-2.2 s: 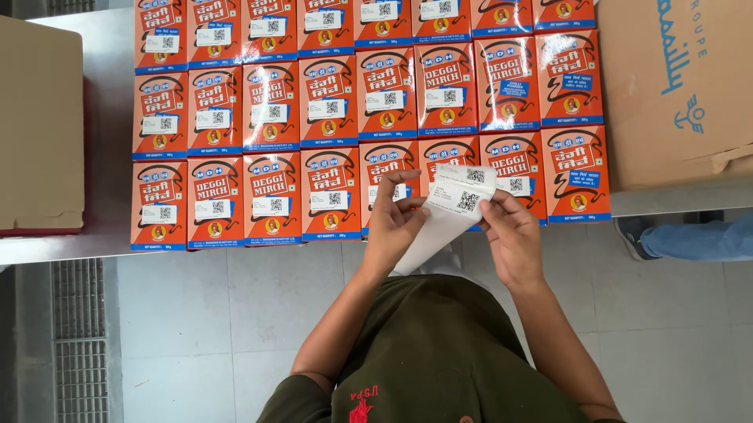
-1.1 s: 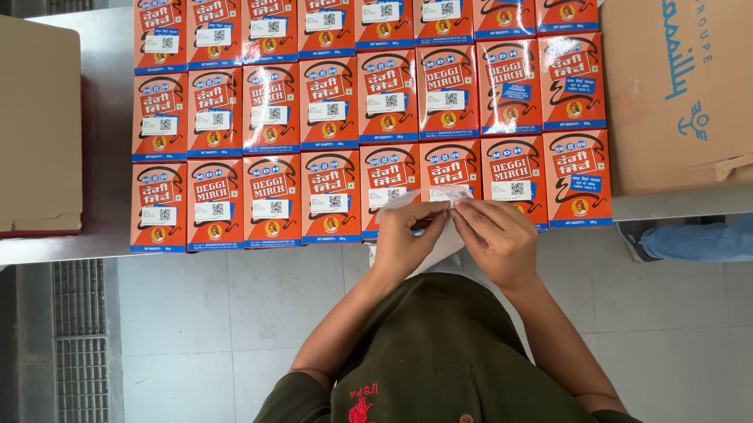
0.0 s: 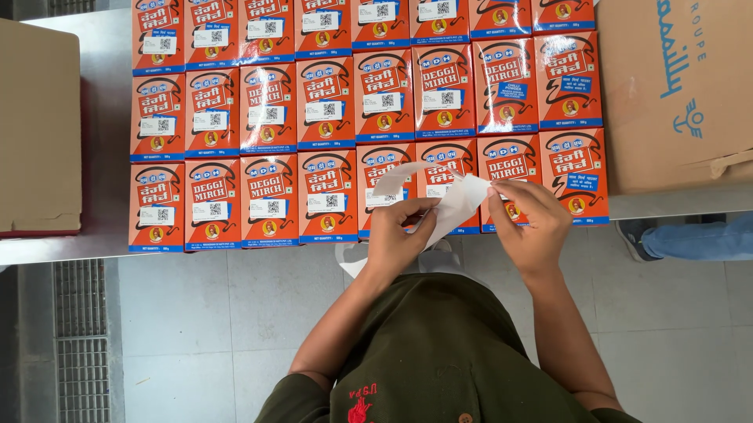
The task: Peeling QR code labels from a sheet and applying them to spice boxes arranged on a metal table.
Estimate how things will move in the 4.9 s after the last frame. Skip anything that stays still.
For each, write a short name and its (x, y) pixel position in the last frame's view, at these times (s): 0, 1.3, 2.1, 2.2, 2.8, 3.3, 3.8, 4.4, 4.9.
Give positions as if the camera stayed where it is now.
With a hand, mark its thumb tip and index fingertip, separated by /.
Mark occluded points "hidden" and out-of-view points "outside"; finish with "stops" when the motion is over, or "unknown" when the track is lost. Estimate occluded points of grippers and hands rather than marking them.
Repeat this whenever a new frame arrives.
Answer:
white strip of QR code labels: (440, 216) (434, 210) (411, 260) (413, 258) (415, 240) (410, 234) (412, 234) (408, 219) (406, 188)
white QR code label: (472, 192) (500, 181) (482, 187) (473, 188) (461, 196) (454, 187) (460, 193) (464, 170) (462, 128)
left hand: (433, 213)/(436, 200) (424, 210)/(426, 195) (457, 219)/(458, 215) (456, 211)/(461, 207) (450, 195)/(455, 197) (445, 190)/(446, 191) (450, 192)/(451, 195) (443, 174)/(439, 175) (439, 133)/(432, 132)
right hand: (491, 191)/(496, 182) (519, 180)/(524, 173) (494, 189)/(499, 183) (486, 194)/(491, 187) (466, 206)/(468, 199) (477, 200)/(478, 196) (477, 187)/(461, 191) (484, 175)/(480, 168) (482, 128)/(484, 125)

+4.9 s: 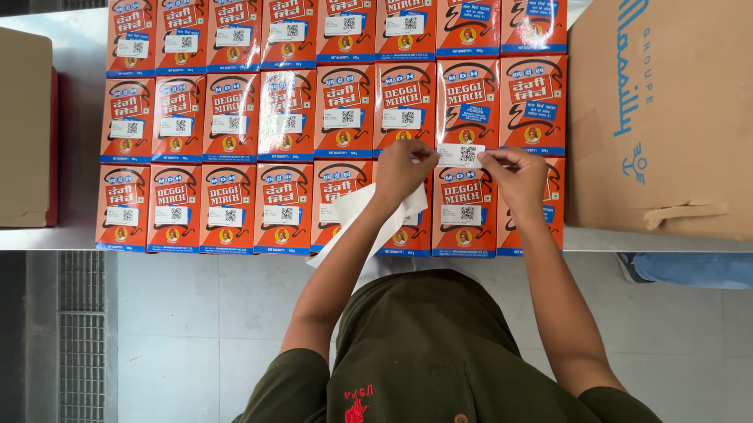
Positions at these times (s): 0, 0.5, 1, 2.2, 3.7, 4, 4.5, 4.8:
white strip of QR code labels: (400, 209) (368, 176) (370, 173) (371, 171) (345, 191) (365, 224) (361, 231) (368, 226)
white QR code label: (460, 155) (456, 124) (455, 111) (457, 107) (468, 106) stops
left hand: (437, 156)/(431, 154) (436, 130)/(431, 131) (435, 120)/(432, 122) (442, 120)/(434, 121) (399, 163)/(389, 161) (376, 197)/(372, 189) (367, 203)/(369, 193) (364, 204)/(371, 193)
right hand: (481, 156)/(484, 152) (476, 127)/(481, 126) (474, 118)/(478, 117) (474, 115)/(480, 115) (463, 132)/(495, 108) (459, 132)/(491, 106) (448, 125)/(478, 98) (454, 128)/(472, 100)

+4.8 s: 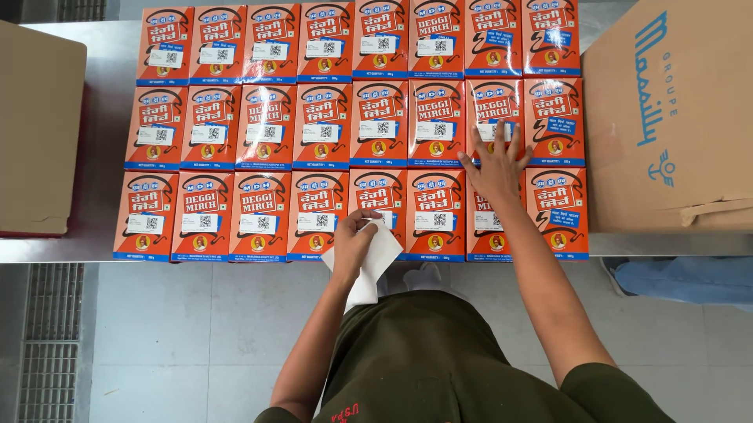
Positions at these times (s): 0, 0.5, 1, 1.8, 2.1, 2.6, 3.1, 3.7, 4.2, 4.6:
white strip of QR code labels: (376, 251) (384, 253) (420, 260) (444, 255) (448, 249) (439, 245) (423, 242) (430, 242) (450, 250) (453, 254)
white QR code label: hidden hidden hidden (449, 217) (462, 209) (462, 197) (443, 204) (451, 202) (465, 207) (466, 208)
left hand: (373, 228)/(378, 217) (376, 233)/(389, 225) (414, 243)/(411, 229) (435, 236)/(428, 206) (447, 226)/(430, 193) (440, 214)/(443, 201) (433, 212)/(436, 199) (441, 212)/(443, 200) (456, 221)/(459, 210) (457, 224)/(457, 213)
right hand: (457, 154)/(473, 129) (470, 151)/(490, 127) (480, 175)/(499, 151) (465, 295)/(477, 304) (473, 284)/(469, 278) (458, 220)/(464, 201) (444, 216)/(451, 200) (455, 214)/(456, 203) (470, 223)/(473, 213) (472, 223)/(473, 214)

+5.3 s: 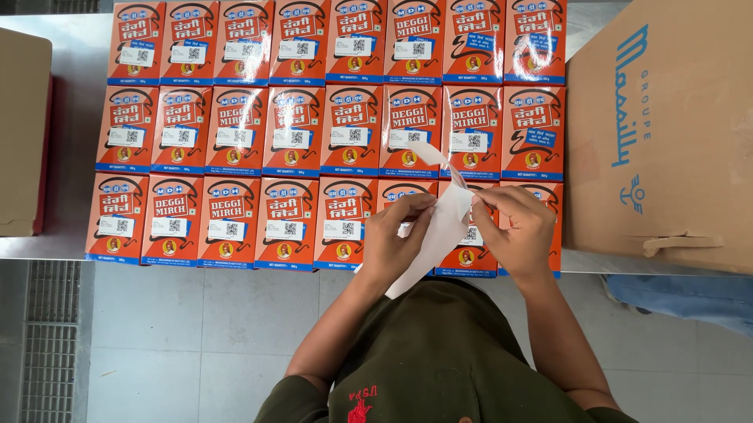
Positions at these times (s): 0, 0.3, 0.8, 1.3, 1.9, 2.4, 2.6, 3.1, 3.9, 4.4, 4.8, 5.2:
white strip of QR code labels: (440, 229) (439, 228) (436, 224) (433, 221) (422, 221) (415, 246) (438, 249) (440, 242) (429, 236) (421, 234) (423, 231) (421, 208)
white QR code label: (460, 188) (472, 191) (482, 188) (487, 186) (499, 186) (494, 183) (486, 183) (465, 190) (462, 183) (460, 182) (469, 182) (470, 150)
left hand: (428, 211)/(429, 198) (425, 208)/(426, 197) (418, 204)/(420, 195) (414, 204)/(420, 193) (402, 204)/(412, 197) (434, 200)/(445, 201) (453, 209)/(465, 205) (456, 197)/(464, 196) (450, 188)/(450, 188) (454, 189)/(451, 190) (458, 186)/(454, 188) (447, 156)/(441, 156)
right hand: (477, 199)/(479, 190) (491, 192)/(492, 184) (506, 186)/(510, 180) (513, 184)/(517, 176) (522, 181)/(526, 172) (512, 183)/(516, 176) (495, 189)/(500, 181) (470, 204)/(475, 197) (493, 187)/(477, 187) (486, 187)/(474, 183) (480, 189)/(469, 185) (490, 169)/(485, 166)

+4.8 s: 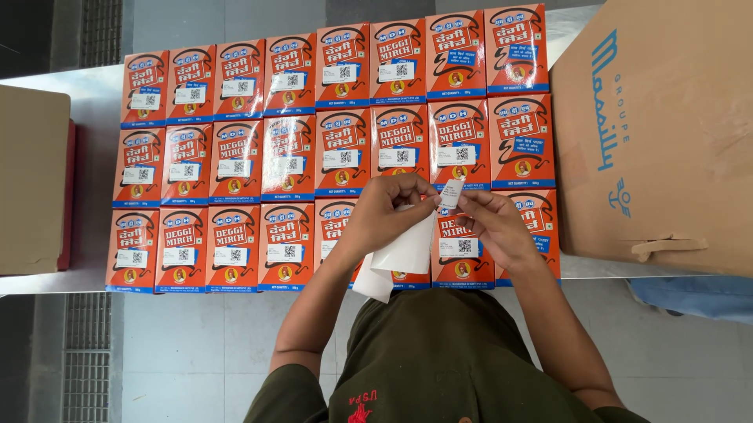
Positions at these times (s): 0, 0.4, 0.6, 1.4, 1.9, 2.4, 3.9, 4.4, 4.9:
white strip of QR code labels: (405, 247) (405, 223) (405, 208) (410, 134) (417, 110) (418, 110) (423, 106) (398, 148) (386, 175)
white QR code label: (451, 195) (450, 163) (453, 147) (447, 72) (445, 52) (443, 51) (440, 54) (454, 43) (454, 43)
left hand: (436, 201)/(433, 203) (426, 171)/(421, 172) (426, 156)/(422, 156) (427, 84)/(422, 85) (428, 62)/(424, 64) (425, 61)/(422, 65) (426, 66)/(416, 67) (405, 105)/(399, 103) (386, 136)/(382, 136)
right hand: (466, 200)/(456, 197) (475, 180)/(470, 177) (474, 166)/(472, 162) (466, 83)/(468, 87) (464, 60)/(466, 63) (459, 60)/(464, 64) (458, 64)/(465, 66) (443, 61)/(461, 42) (442, 72)/(441, 49)

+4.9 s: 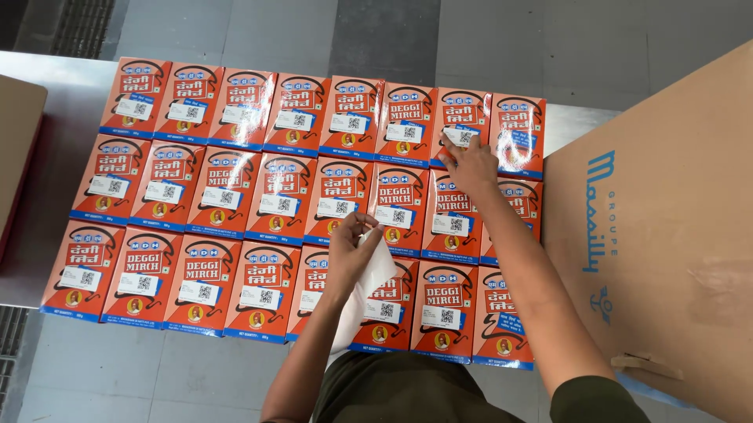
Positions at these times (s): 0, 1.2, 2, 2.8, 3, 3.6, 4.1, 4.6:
white strip of QR code labels: (374, 268) (385, 302) (404, 325) (391, 355) (392, 358) (393, 354) stops
left hand: (381, 228)/(376, 226) (387, 279)/(391, 256) (403, 310)/(405, 294) (405, 323)/(404, 311) (405, 327)/(405, 313) (407, 331)/(409, 324) stops
right hand: (442, 157)/(444, 134) (444, 228)/(450, 216) (410, 327)/(453, 297) (411, 333)/(418, 318) (414, 334)/(417, 320) (415, 334)/(416, 323) stops

